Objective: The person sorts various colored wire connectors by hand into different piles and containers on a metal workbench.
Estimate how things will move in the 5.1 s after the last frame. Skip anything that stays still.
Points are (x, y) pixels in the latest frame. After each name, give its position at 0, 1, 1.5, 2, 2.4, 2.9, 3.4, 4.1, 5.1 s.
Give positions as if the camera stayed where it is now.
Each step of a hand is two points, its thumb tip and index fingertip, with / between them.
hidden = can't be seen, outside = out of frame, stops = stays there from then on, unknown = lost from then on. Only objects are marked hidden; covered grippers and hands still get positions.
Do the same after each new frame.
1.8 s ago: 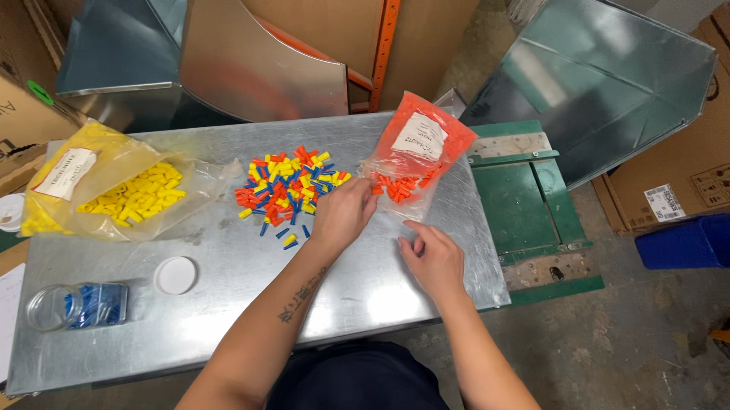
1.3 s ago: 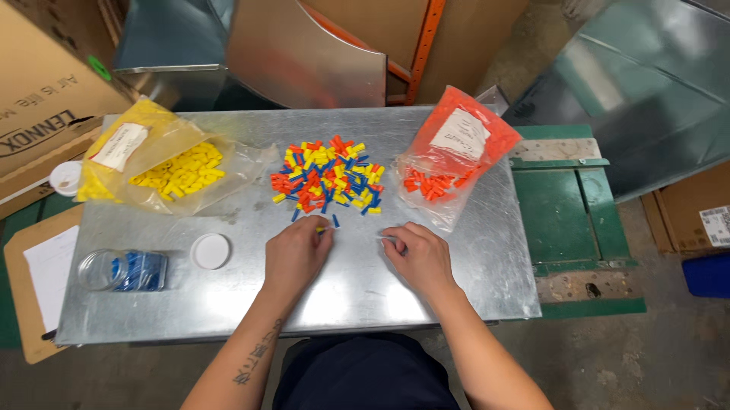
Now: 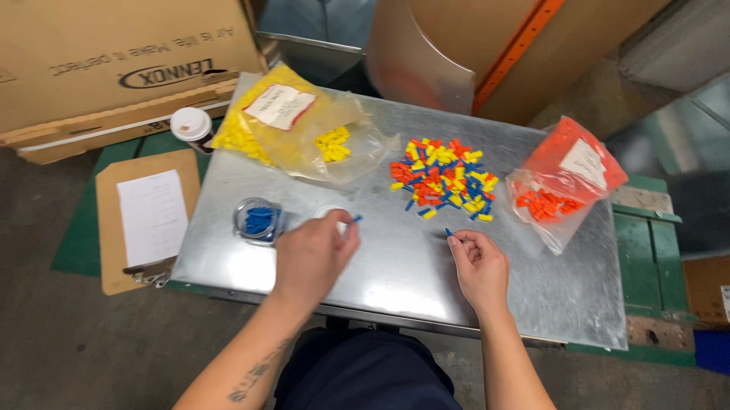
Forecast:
blue wire connector: (408, 205) (408, 205) (415, 200) (340, 204) (248, 223) hidden hidden hidden hidden
blue wire connector: hidden hidden hidden hidden (466, 212) (273, 210) hidden hidden hidden
yellow wire connector: (485, 216) (485, 216) (485, 216) (485, 216) (485, 216) (485, 216) (485, 216) (494, 257) (368, 151)
left hand: (355, 231)/(350, 225) (383, 234)/(378, 228) (417, 209)/(410, 206) (343, 217)/(336, 216) (253, 222)/(247, 225) (311, 285)/(308, 290) (347, 294)/(344, 293) (433, 220)/(427, 214) (393, 267)/(391, 263)
right hand: (451, 239)/(453, 238) (416, 234)/(418, 221) (488, 234)/(487, 226) (480, 220)/(476, 212) (472, 220)/(469, 214) (286, 216)/(283, 207) (384, 217)/(383, 214) (497, 263)/(503, 258) (379, 159)/(379, 151)

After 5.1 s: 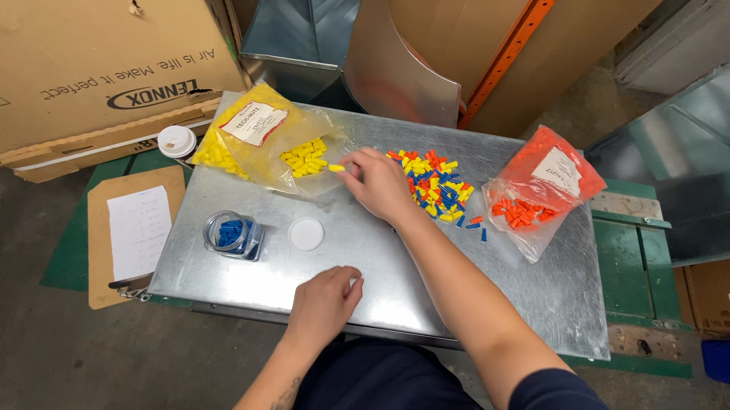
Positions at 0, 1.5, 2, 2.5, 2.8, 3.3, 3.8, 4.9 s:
blue wire connector: (472, 225) (247, 227) hidden hidden hidden hidden hidden hidden
blue wire connector: (484, 235) (433, 238) (236, 227) hidden hidden hidden hidden hidden
blue wire connector: hidden hidden hidden hidden (420, 219) (423, 218) (344, 224) hidden
left hand: (358, 282)/(358, 278) (253, 238)/(246, 235) (217, 273)/(216, 271) (331, 287)/(329, 284) (396, 252)/(394, 243) (413, 226)/(412, 223) (344, 232)/(337, 228) (314, 263)/(313, 255)
right hand: (343, 175)/(343, 167) (437, 249)/(440, 245) (242, 233)/(239, 228) (401, 226)/(400, 223) (463, 237)/(467, 233) (479, 277)/(479, 275) (416, 237)/(418, 234) (335, 236)/(330, 232)

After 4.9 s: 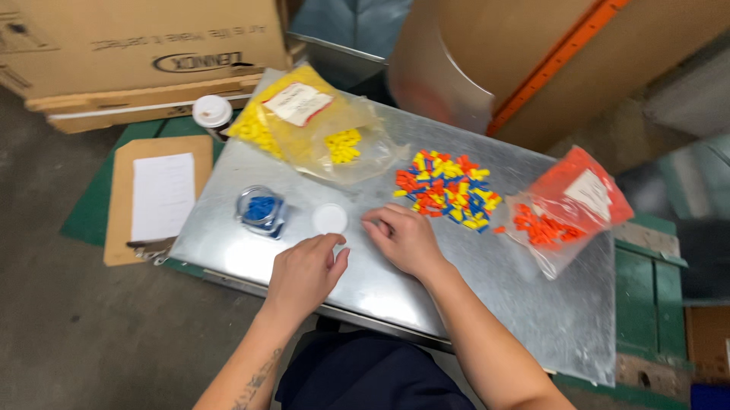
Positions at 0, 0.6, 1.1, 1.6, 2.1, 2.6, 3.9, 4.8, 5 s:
yellow wire connector: (399, 194) (400, 193) (371, 147) hidden hidden hidden hidden hidden hidden
yellow wire connector: hidden hidden hidden hidden (425, 207) (368, 153) hidden hidden hidden
blue wire connector: hidden hidden hidden hidden (457, 231) (458, 246) (470, 262) (496, 287) (495, 285)
left hand: (343, 250)/(342, 242) (402, 200)/(395, 194) (370, 159)/(367, 149) (425, 214)/(418, 209) (418, 215)/(413, 208) (358, 167)/(357, 161) (425, 225)/(423, 214) (407, 214)/(404, 206) (406, 212)/(402, 208)
right hand: (366, 226)/(362, 222) (494, 293)/(492, 289) (492, 281)/(490, 277) (494, 265)/(493, 257) (485, 232)/(493, 225) (461, 226)/(469, 214) (478, 271)/(483, 269) (505, 299)/(511, 297) (502, 297)/(508, 295)

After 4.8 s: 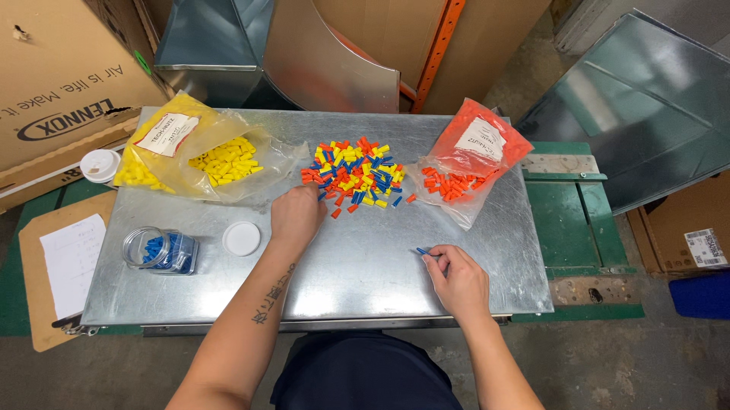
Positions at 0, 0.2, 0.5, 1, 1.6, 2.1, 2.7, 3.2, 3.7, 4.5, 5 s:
blue wire connector: (421, 252) (419, 250) (395, 244) (240, 229) hidden hidden hidden hidden hidden hidden hidden
blue wire connector: (322, 196) (323, 197) (313, 209) (129, 255) hidden hidden hidden hidden hidden hidden hidden
orange wire connector: (352, 208) (352, 208) (352, 208) (352, 208) (352, 208) (354, 205) (456, 177) hidden hidden hidden hidden
orange wire connector: (335, 213) (335, 213) (335, 213) (335, 213) (335, 213) (335, 213) (378, 191) (447, 180) hidden hidden hidden
orange wire connector: hidden hidden hidden hidden hidden hidden hidden (342, 207) (342, 208) (415, 194) hidden
orange wire connector: (411, 198) (411, 198) (411, 198) (411, 198) (411, 198) (411, 198) (411, 198) hidden hidden (460, 192) hidden
left hand: (318, 208)/(314, 201) (317, 207)/(313, 204) (303, 218)/(301, 215) (135, 258)/(132, 254) (222, 282)/(222, 285) (308, 204)/(302, 193) (386, 195)/(379, 191) (450, 184)/(444, 181) (353, 212)/(346, 206) (408, 202)/(404, 197) (438, 217)/(433, 210)
right hand: (427, 260)/(432, 257) (423, 259)/(428, 256) (400, 251)/(404, 248) (245, 233)/(248, 226) (188, 236)/(183, 229) (355, 211)/(352, 202) (449, 182)/(450, 176) (466, 226)/(466, 219) (420, 205)/(414, 193) (458, 201)/(462, 192) (449, 208)/(451, 196)

